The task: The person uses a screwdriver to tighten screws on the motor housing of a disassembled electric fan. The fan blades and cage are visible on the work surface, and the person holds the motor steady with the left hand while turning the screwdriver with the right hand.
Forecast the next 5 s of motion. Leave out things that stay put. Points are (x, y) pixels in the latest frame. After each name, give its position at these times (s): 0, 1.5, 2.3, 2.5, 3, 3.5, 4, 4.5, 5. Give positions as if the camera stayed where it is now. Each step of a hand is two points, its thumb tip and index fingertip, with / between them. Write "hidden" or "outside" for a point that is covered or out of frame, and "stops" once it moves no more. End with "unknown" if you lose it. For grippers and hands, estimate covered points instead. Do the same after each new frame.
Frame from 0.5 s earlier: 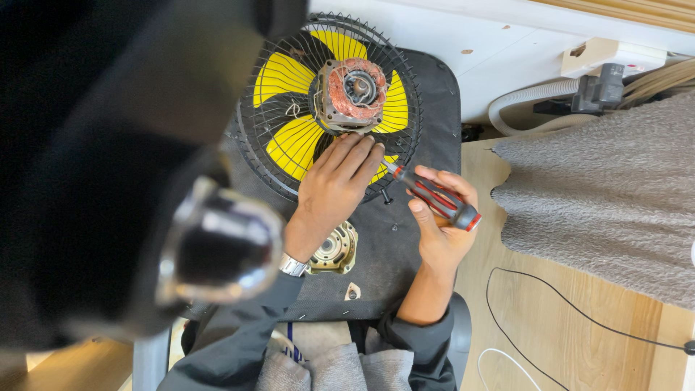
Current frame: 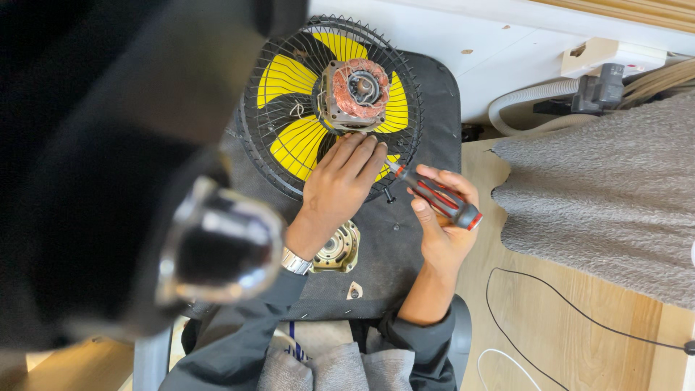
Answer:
right hand: (413, 201)/(445, 175) (423, 205)/(449, 181) (419, 201)/(455, 183) (417, 207)/(449, 182) (420, 199)/(453, 178) (413, 192)/(446, 172) (403, 205)/(424, 184) (412, 200)/(441, 174) (419, 188)/(452, 169)

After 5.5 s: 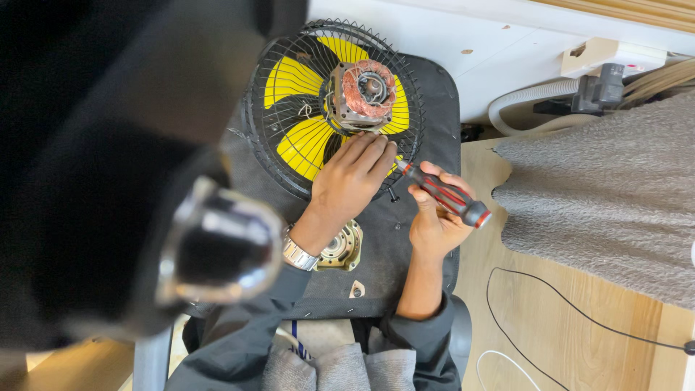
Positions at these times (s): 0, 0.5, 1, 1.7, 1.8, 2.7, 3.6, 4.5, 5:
right hand: (415, 191)/(447, 177) (423, 186)/(450, 169) (420, 189)/(449, 171) (420, 185)/(446, 171) (418, 193)/(449, 168) (421, 203)/(456, 178) (402, 208)/(442, 189) (413, 198)/(449, 177) (408, 200)/(443, 181)

